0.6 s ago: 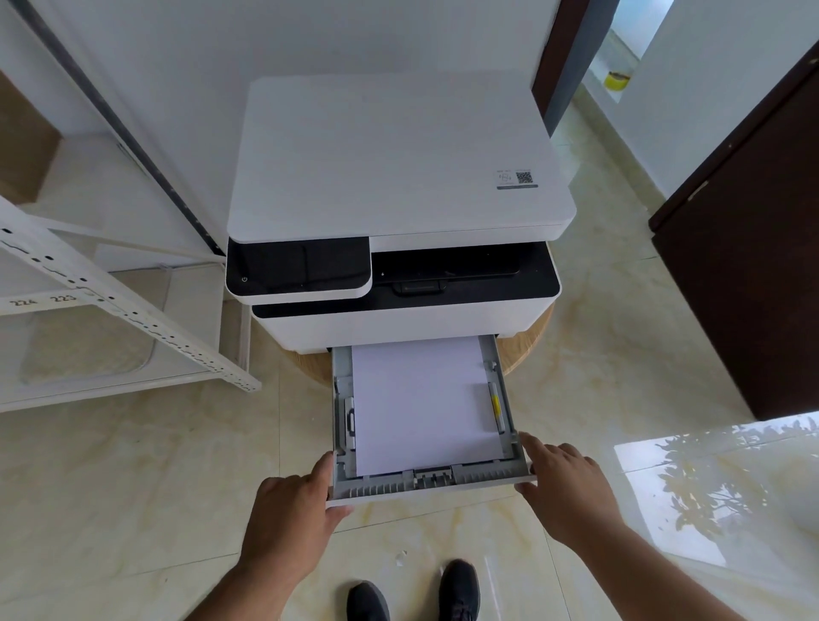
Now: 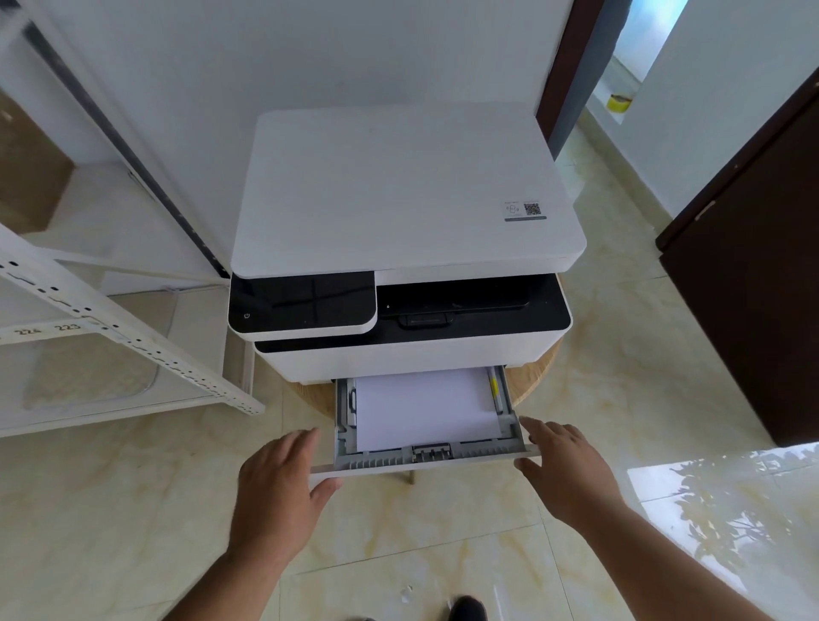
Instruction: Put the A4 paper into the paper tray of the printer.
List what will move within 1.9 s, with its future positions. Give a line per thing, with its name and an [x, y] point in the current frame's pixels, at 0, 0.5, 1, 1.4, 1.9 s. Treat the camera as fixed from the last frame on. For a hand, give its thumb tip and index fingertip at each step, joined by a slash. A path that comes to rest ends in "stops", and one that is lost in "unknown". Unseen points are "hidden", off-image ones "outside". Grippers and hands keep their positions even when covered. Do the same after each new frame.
grey printer paper tray with white front: [426, 423] [420, 400] [419, 388] [418, 385] [415, 378]
left hand: [335, 490]/[313, 439] [323, 431]/[278, 378] [328, 410]/[295, 376] [326, 403]/[291, 382] [328, 389]/[287, 366]
right hand: [517, 452]/[522, 410] [517, 404]/[545, 360] [514, 389]/[538, 347] [510, 385]/[537, 342] [507, 369]/[538, 333]

